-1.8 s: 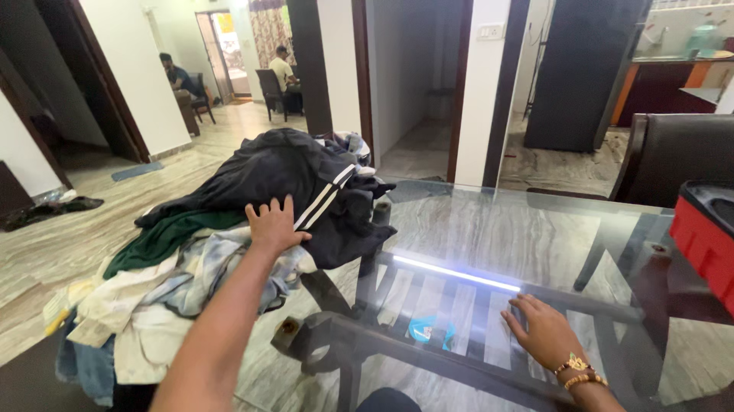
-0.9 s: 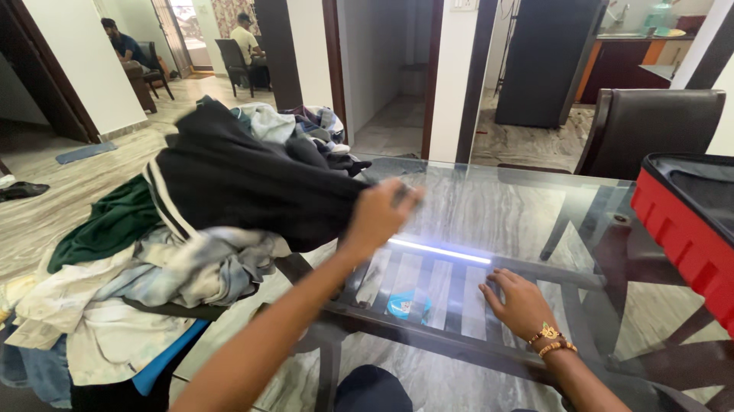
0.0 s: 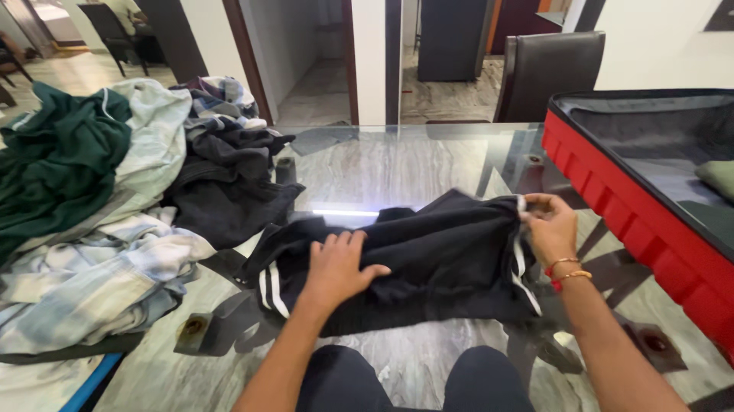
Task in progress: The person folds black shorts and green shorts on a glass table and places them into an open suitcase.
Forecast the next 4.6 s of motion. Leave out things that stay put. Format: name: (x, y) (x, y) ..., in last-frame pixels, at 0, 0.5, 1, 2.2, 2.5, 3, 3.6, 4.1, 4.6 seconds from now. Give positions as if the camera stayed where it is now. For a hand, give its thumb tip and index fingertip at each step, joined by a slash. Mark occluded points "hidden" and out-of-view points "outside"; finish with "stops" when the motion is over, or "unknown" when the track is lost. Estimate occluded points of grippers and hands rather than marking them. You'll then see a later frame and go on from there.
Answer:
black shorts with white stripes: (401, 263) (402, 251) (419, 248) (434, 254) (421, 254) (411, 249) (418, 262) (422, 254) (428, 248)
left hand: (388, 271)/(362, 238) (367, 247)/(345, 218) (383, 254)/(373, 232) (399, 201)/(392, 183) (373, 190)/(356, 167) (333, 216)/(308, 196) (361, 234)/(321, 220) (364, 198)/(334, 180) (498, 205)/(479, 183)
right hand: (520, 212)/(524, 200) (423, 278)/(424, 241) (447, 273)/(455, 235) (377, 334)/(365, 287) (390, 280)/(395, 258) (463, 248)/(481, 219) (382, 363)/(377, 289) (386, 321)/(387, 269) (376, 331)/(385, 276)

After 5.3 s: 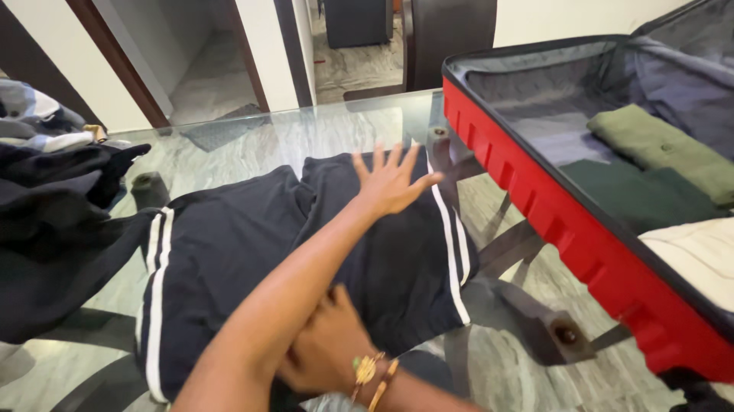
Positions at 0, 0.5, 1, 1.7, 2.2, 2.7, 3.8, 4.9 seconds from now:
black shorts with white stripes: (304, 263) (299, 283) (296, 285) (310, 287) (330, 281) (285, 288) (248, 308) (292, 290)
left hand: (437, 177)/(412, 143) (415, 259)/(387, 216) (474, 352)/(459, 318) (456, 368)/(457, 331) (486, 356)/(469, 328) (344, 315)/(326, 303) outside/(162, 396) (232, 293)/(212, 264)
right hand: (281, 348)/(286, 314) (430, 236)/(478, 223) (434, 220)/(453, 227) (426, 180)/(442, 178) (436, 152)/(441, 150) (393, 82)/(399, 66) (162, 207)/(163, 199) (326, 360)/(301, 306)

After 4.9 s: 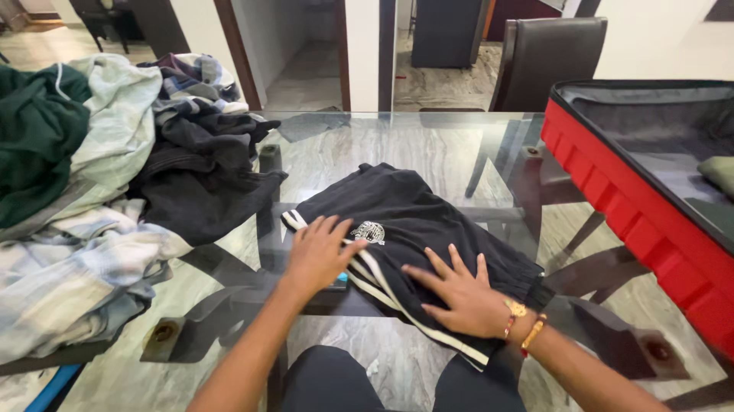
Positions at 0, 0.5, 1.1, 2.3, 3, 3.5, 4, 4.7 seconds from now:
black shorts with white stripes: (407, 252) (400, 263) (399, 265) (399, 258) (407, 265) (409, 268) (402, 261) (400, 264)
left hand: (360, 242)/(344, 217) (320, 220)/(305, 220) (360, 195)/(358, 183) (325, 176)/(321, 174) (365, 236)/(342, 205) (364, 241)/(334, 212) (361, 245)/(327, 216) (350, 237)/(320, 205)
right hand: (428, 315)/(410, 267) (442, 366)/(409, 341) (415, 297)/(414, 270) (431, 302)/(419, 256) (462, 301)/(451, 241) (478, 281)/(500, 240) (471, 261)/(489, 226) (497, 251)/(531, 235)

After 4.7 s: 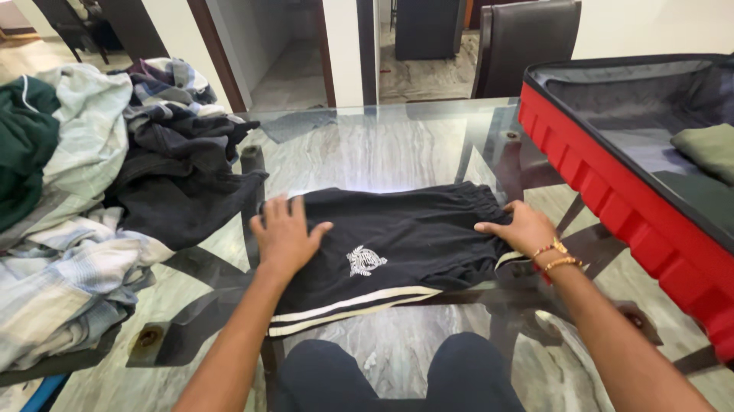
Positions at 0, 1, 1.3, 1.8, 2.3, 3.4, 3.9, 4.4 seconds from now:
black shorts with white stripes: (384, 246) (386, 243) (387, 254) (397, 265) (400, 248) (392, 247) (391, 243) (405, 280)
left hand: (332, 224)/(300, 194) (396, 238)/(360, 201) (407, 268)/(350, 219) (394, 241)/(379, 201) (382, 230)/(355, 199) (292, 277)/(348, 245) (317, 271)/(351, 257) (321, 292)/(342, 293)
right hand: (478, 226)/(511, 209) (431, 228)/(458, 203) (441, 230)/(445, 199) (423, 250)/(448, 211) (436, 250)/(439, 212) (494, 269)/(430, 257) (488, 268)/(428, 264) (509, 288)/(477, 290)

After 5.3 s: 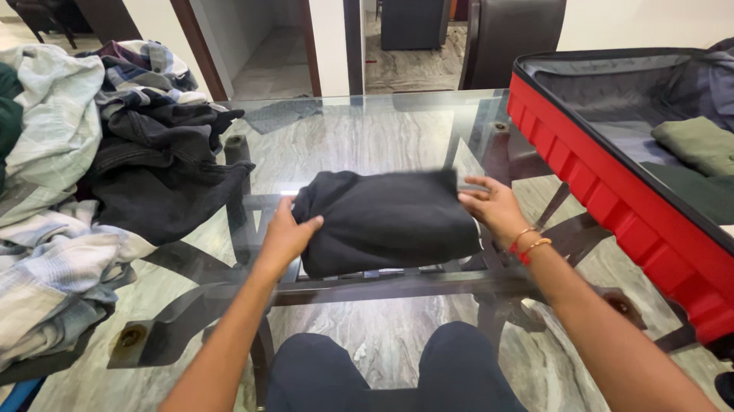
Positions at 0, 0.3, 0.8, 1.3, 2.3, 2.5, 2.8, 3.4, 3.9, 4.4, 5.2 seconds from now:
black shorts with white stripes: (388, 224) (385, 227) (387, 228) (383, 236) (383, 240) (384, 244) (387, 247) (388, 253) (388, 251) (383, 243) (387, 281)
left hand: (323, 220)/(300, 198) (344, 221)/(314, 183) (374, 260)/(358, 218) (397, 270)/(361, 248) (345, 219)/(324, 204) (354, 212)/(321, 210) (356, 219)/(330, 219) (358, 199)/(348, 202) (348, 201)/(328, 183) (350, 196)/(330, 154) (313, 282)/(347, 251)
right hand: (461, 194)/(464, 176) (447, 203)/(447, 187) (425, 243)/(447, 192) (427, 228)/(438, 176) (410, 242)/(413, 216) (420, 208)/(449, 188) (420, 220)/(440, 211) (425, 188)/(424, 200) (427, 201)/(429, 179) (429, 197)/(429, 164) (464, 285)/(432, 282)

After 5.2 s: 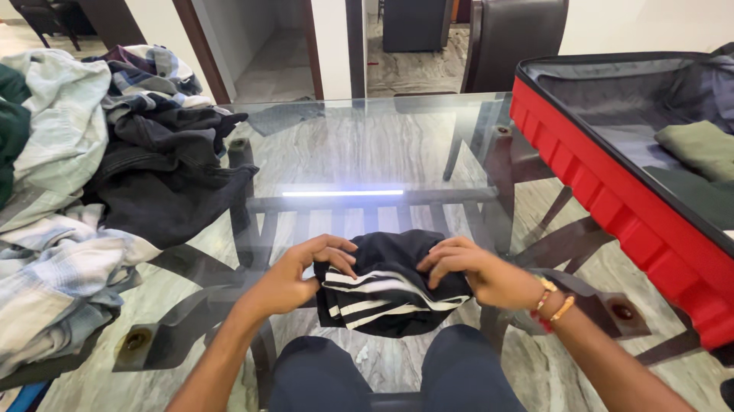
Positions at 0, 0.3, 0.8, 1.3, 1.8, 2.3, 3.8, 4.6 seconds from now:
black shorts with white stripes: (392, 284) (389, 284) (391, 284) (389, 283) (389, 238) (389, 226) (408, 240) (410, 262)
left hand: (318, 285)/(353, 254) (338, 256)/(359, 234) (378, 301)/(377, 251) (370, 242)/(363, 227) (373, 218)/(367, 220) (371, 204)/(370, 193) (312, 186)/(368, 194) (373, 221)/(374, 211)
right hand: (471, 288)/(438, 285) (430, 252)/(422, 238) (410, 308)/(408, 246) (432, 303)/(423, 250) (421, 215)/(433, 176) (419, 191)/(425, 197) (418, 222)/(408, 206) (448, 270)/(445, 239)

